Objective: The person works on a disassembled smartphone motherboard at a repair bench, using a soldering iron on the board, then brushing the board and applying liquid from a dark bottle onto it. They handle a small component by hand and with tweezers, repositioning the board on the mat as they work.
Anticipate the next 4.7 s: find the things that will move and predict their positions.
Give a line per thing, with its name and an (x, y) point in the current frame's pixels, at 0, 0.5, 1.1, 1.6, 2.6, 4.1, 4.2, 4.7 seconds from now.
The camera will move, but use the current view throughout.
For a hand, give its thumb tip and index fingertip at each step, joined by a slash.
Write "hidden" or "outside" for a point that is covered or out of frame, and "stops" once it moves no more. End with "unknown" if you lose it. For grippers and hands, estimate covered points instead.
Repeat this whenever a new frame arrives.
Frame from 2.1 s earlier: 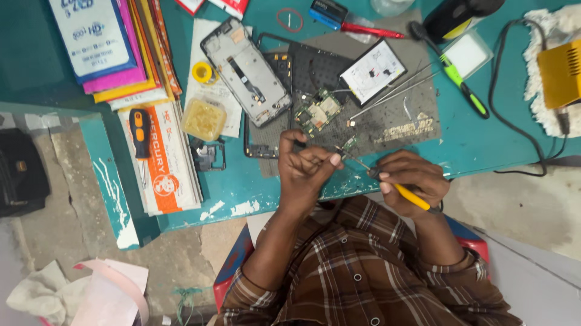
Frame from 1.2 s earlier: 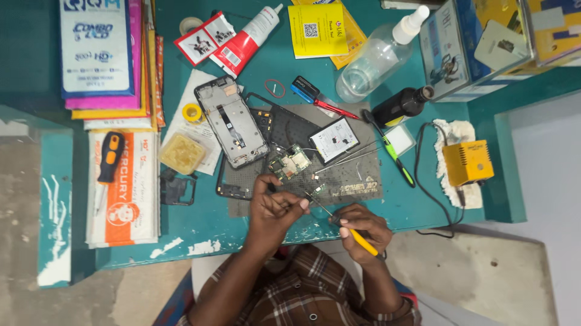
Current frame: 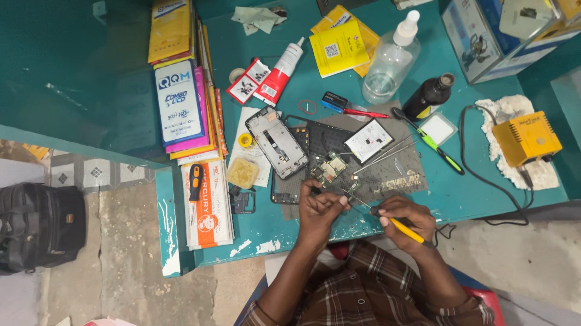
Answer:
yellow-handled soldering iron: (394, 222) (393, 232) (399, 241) (396, 238) (402, 244) (414, 259) (422, 267) (423, 240)
small green circuit board: (351, 190) (351, 199) (356, 208) (354, 205) (358, 210) (370, 223) (372, 227) (382, 254)
left hand: (344, 200)/(323, 184) (343, 208)/(322, 193) (347, 217)/(326, 201) (345, 215)/(324, 199) (350, 219)/(328, 203) (361, 233)/(339, 216) (363, 237)/(341, 220) (375, 253)/(353, 238)
right hand: (382, 219)/(383, 214) (380, 228)/(382, 223) (384, 237)/(387, 232) (383, 235)/(385, 230) (387, 240)/(391, 236) (400, 254)/(404, 251) (408, 260)/(410, 254) (382, 251)/(410, 226)

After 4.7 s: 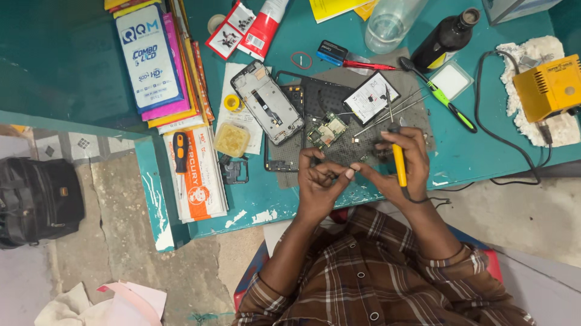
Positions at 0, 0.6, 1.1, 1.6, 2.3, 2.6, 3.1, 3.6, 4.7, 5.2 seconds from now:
yellow-handled soldering iron: (397, 148) (393, 154) (397, 155) (403, 163) (403, 177) (403, 173) (402, 179) (404, 186) (404, 172) (392, 209)
small green circuit board: (354, 169) (351, 178) (359, 176) (360, 175) (362, 180) (363, 179) (363, 182) (345, 174) (366, 177) (354, 173)
left hand: (348, 171)/(325, 156) (346, 180)/(322, 165) (350, 182)/(326, 166) (351, 183)/(343, 164) (350, 187)/(348, 178) (351, 186)/(344, 170) (352, 187)/(350, 177) (344, 179)/(330, 152) (357, 185)/(356, 180) (346, 182)/(346, 183)
right hand: (354, 165)/(383, 132) (353, 173)/(379, 140) (365, 170)/(383, 146) (373, 173)/(392, 155) (375, 181)/(391, 169) (376, 180)/(392, 165) (375, 187)/(388, 172) (398, 191)/(392, 177) (376, 176)/(394, 160) (385, 205)/(388, 195)

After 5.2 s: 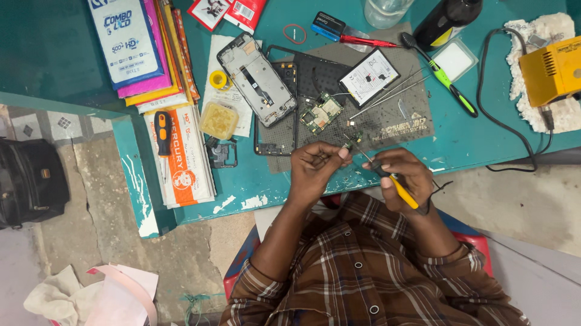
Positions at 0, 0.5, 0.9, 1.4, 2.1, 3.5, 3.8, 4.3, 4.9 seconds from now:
yellow-handled soldering iron: (392, 179) (401, 177) (403, 181) (396, 178) (387, 183) (406, 164) (416, 163) (415, 161) (407, 164)
small green circuit board: (351, 143) (349, 144) (345, 141) (345, 142) (345, 147) (362, 160) (346, 142) (339, 138) (339, 138)
left hand: (342, 153)/(343, 154) (341, 154)/(342, 155) (336, 152)/(339, 155) (336, 154)/(338, 156) (337, 159)/(338, 160) (350, 170)/(350, 165) (341, 153)/(340, 149) (335, 177)/(331, 178) (334, 265)/(325, 251)
right hand: (384, 175)/(388, 165) (390, 164)/(390, 161) (393, 171)/(391, 164) (384, 173)/(385, 167) (371, 175)/(376, 173) (380, 163)/(399, 151) (396, 164)/(412, 148) (429, 170)/(415, 145) (416, 163)/(414, 155)

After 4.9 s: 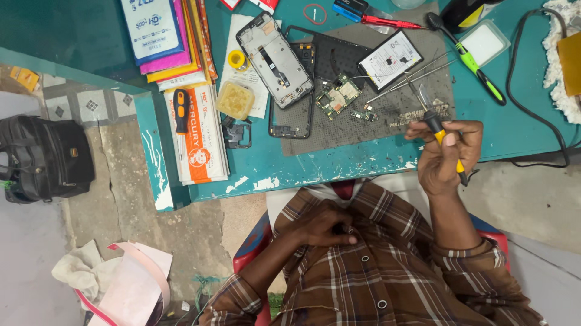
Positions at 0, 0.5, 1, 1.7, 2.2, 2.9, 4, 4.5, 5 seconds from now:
yellow-handled soldering iron: (440, 136) (440, 138) (439, 135) (438, 134) (437, 134) (435, 134) outside outside outside
left hand: (353, 243)/(344, 230) (357, 236)/(358, 225) (360, 230)/(357, 219) (360, 227)/(356, 215) (359, 225)/(355, 214) (356, 222)/(349, 222) (357, 194)/(334, 197) (347, 167)/(331, 173) (342, 161)/(324, 169)
right hand: (451, 134)/(449, 127) (451, 137)/(450, 129) (451, 132)/(449, 124) (451, 130)/(449, 119) (450, 129)/(449, 120) (447, 128)/(446, 119) outside outside outside

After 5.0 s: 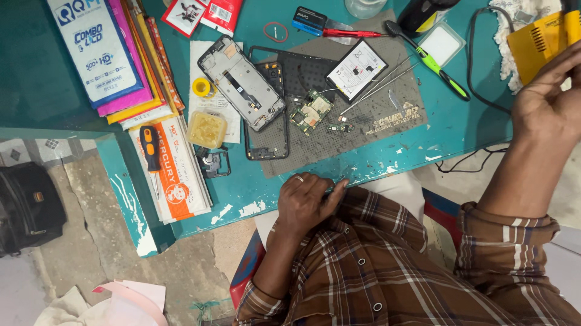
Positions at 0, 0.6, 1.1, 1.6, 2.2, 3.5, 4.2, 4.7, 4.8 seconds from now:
yellow-handled soldering iron: (572, 20) (558, 22) (562, 34) (562, 34) (562, 34) (562, 34) (562, 34) hidden hidden
left hand: (343, 182)/(326, 192) (340, 179)/(323, 190) (342, 178)/(323, 191) (349, 184)/(332, 193) (352, 186)/(333, 197) (347, 187)/(328, 200) (348, 185)/(329, 198) (356, 188)/(340, 194) (357, 188)/(340, 195)
right hand: outside/(564, 29) (574, 54)/(550, 41) outside/(575, 90) outside (566, 45)/(545, 67) (544, 50)/(548, 72) (570, 52)/(570, 76) (390, 151)/(406, 167) (393, 149)/(407, 164)

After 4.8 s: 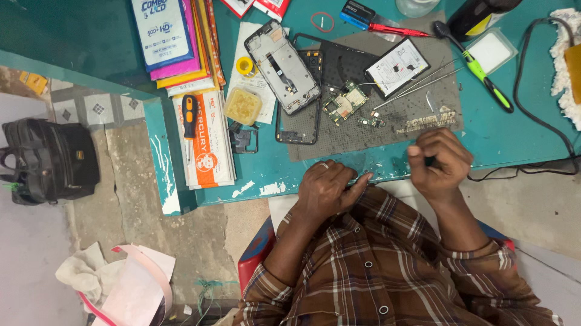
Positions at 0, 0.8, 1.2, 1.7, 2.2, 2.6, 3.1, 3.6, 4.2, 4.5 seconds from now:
small green circuit board: (370, 121) (370, 121) (370, 121) hidden hidden hidden (387, 129) (375, 138) (387, 147) (391, 149)
smartphone motherboard: (346, 102) (346, 102) (352, 92) (399, 131) (399, 131) (416, 126) (416, 137) stops
dark bottle: (478, 15) (478, 15) (478, 15) (478, 15) (478, 15) (478, 15) (478, 15) (492, 41) (470, 82) (467, 85)
left hand: (369, 176)/(351, 180) (320, 111)/(317, 112) (348, 114)/(341, 98) (399, 140)/(398, 108) (372, 130)/(379, 116) (388, 115)/(391, 106) (389, 130)/(388, 126) (369, 148)/(356, 139) (382, 153)/(368, 149) (387, 157)/(370, 152)
right hand: (411, 140)/(423, 158) (403, 110)/(412, 114) (416, 125)/(423, 130) (476, 144)/(466, 135) (391, 143)/(404, 123) (425, 127)/(434, 118) (478, 78)/(525, 55) (481, 65)/(533, 23) (458, 112)/(453, 110) (448, 117)/(438, 113)

